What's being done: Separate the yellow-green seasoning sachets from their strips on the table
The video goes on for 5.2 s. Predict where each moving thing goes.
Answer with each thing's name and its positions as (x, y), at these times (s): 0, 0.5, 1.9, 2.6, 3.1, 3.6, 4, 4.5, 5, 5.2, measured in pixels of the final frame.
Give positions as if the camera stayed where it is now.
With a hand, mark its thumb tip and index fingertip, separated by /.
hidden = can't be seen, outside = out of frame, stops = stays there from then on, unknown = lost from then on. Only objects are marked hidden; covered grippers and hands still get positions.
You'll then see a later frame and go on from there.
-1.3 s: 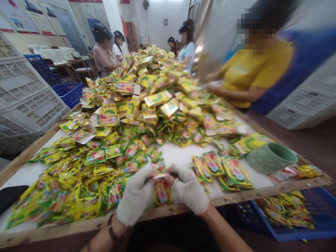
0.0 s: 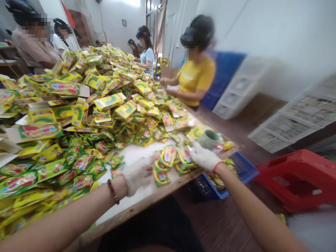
yellow-green printed carton: (144, 177) (163, 167) hidden hidden hidden hidden hidden hidden hidden hidden
bunch of filled yellow cartons: (178, 158) (177, 154) (233, 172) hidden hidden hidden hidden hidden hidden hidden
right hand: (182, 150)/(189, 145) (184, 149)/(183, 145) (229, 176)/(218, 176) (199, 173)/(193, 175) (137, 147)/(134, 137) (145, 140)/(145, 134) (144, 140)/(144, 133) (146, 154)/(147, 152) (146, 160)/(146, 157) (145, 158)/(146, 159)

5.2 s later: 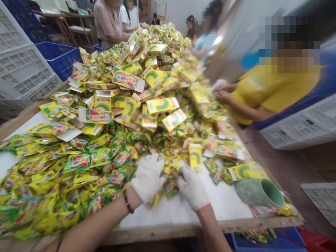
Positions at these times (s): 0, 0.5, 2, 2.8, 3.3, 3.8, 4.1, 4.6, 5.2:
yellow-green printed carton: hidden hidden hidden (166, 183) (165, 183) (172, 191) (178, 197) (176, 206) (173, 208)
handful of yellow-green sachets: (171, 183) (177, 179) (189, 178) (179, 178) (171, 178) hidden hidden hidden hidden
left hand: (162, 172)/(161, 167) (165, 171)/(167, 169) (174, 179)/(167, 169) (164, 182)/(166, 174) (163, 180)/(164, 172) (174, 186)/(175, 178) (177, 193)/(176, 181) (174, 193)/(177, 190) (167, 202)/(173, 203)
right hand: (176, 177)/(176, 177) (176, 175)/(175, 173) (191, 173)/(184, 169) (177, 170)/(177, 170) (175, 181)/(171, 186) (177, 186)/(178, 182) (186, 186)/(187, 185) (184, 192)/(180, 192) (179, 204)/(173, 200)

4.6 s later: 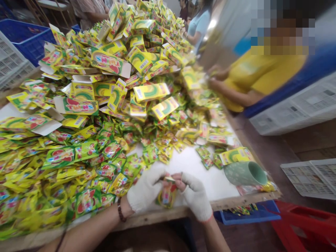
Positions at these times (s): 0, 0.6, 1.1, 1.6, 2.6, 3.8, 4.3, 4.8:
yellow-green printed carton: (167, 193) (164, 195) (197, 186) (200, 182) (200, 182) hidden hidden hidden
yellow-green printed carton: hidden hidden hidden hidden hidden (158, 176) (158, 168) (159, 168)
handful of yellow-green sachets: hidden hidden hidden (165, 159) (163, 162) (174, 163) (175, 168) (171, 165)
left hand: (166, 181)/(169, 177) (159, 189)/(165, 190) (151, 157)/(148, 147) (149, 152)/(149, 147) (160, 162)/(158, 156) (161, 173)/(162, 157) (152, 172)/(159, 159) (155, 172)/(159, 159)
right hand: (175, 179)/(172, 179) (171, 190)/(165, 187) (189, 161)/(190, 169) (169, 156)/(172, 153) (163, 162)/(164, 160) (173, 159)/(174, 162) (173, 165)/(176, 169) (170, 164)/(170, 166)

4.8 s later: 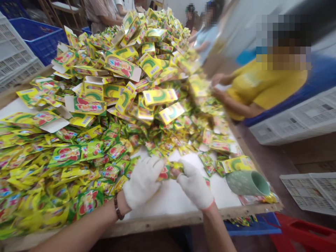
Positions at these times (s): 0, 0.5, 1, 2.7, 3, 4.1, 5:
yellow-green printed carton: (163, 172) (166, 176) (166, 173) (164, 206) (165, 206) (202, 196) (202, 196)
left hand: (159, 176)/(163, 163) (163, 177)/(168, 166) (159, 177)/(167, 164) (168, 191)/(169, 173) (167, 194)/(172, 175) (163, 178)/(165, 179) (153, 163)/(154, 167)
right hand: (175, 169)/(174, 171) (174, 174)/(179, 178) (176, 176)/(171, 176) (176, 188)/(174, 181) (173, 196)/(173, 189) (189, 163)/(190, 169) (187, 161)/(188, 154)

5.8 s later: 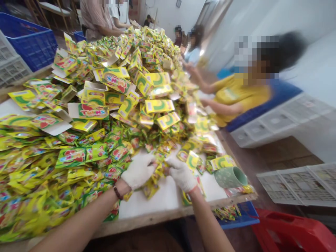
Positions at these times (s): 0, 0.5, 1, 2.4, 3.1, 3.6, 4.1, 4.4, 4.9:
yellow-green printed carton: hidden hidden hidden hidden hidden hidden (162, 171) (159, 168) (154, 168)
handful of yellow-green sachets: (164, 168) (157, 160) (155, 161) (160, 167) (187, 163) (183, 173) (182, 170) (182, 169) (168, 165)
left hand: (154, 164)/(154, 169) (147, 156)/(148, 160) (151, 156)/(152, 159) (156, 156)/(152, 156) (165, 165)/(166, 162) (170, 175)/(163, 168) (160, 172)/(160, 169) (158, 163)/(161, 162) (154, 171)/(156, 156)
right hand: (165, 170)/(160, 167) (162, 159)/(161, 160) (161, 165)/(157, 166) (159, 164)/(165, 161) (186, 161)/(185, 158) (182, 173)/(181, 171) (183, 166)/(182, 161) (184, 165)/(183, 160) (171, 159)/(168, 159)

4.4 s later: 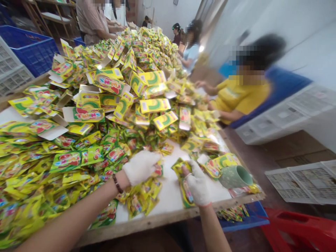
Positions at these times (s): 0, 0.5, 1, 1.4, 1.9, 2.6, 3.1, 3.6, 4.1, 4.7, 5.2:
yellow-green printed carton: (157, 169) (152, 169) (149, 174) (149, 171) (152, 176) (150, 171) (149, 162) (138, 155) (138, 155) (139, 156) (141, 158)
handful of yellow-green sachets: (182, 169) (165, 166) (161, 175) (161, 168) (160, 172) (163, 173) (167, 168) (158, 168) (157, 165) (158, 163) (155, 163)
left hand: (156, 165)/(160, 163) (152, 172)/(153, 157) (146, 179)/(152, 168) (145, 176)/(149, 164) (151, 180)/(154, 168) (149, 177)/(153, 162) (148, 168)/(149, 156) (149, 163)/(148, 152) (150, 162)/(148, 154) (151, 161)/(148, 150) (154, 163)/(151, 153)
right hand: (183, 165)/(182, 160) (168, 160)/(166, 160) (160, 171)/(156, 168) (164, 167)/(161, 164) (159, 161)/(159, 164) (164, 170)/(170, 159) (171, 167)/(170, 157) (163, 167)/(163, 163) (162, 162)/(160, 156) (165, 160)/(163, 153) (162, 161)/(160, 156)

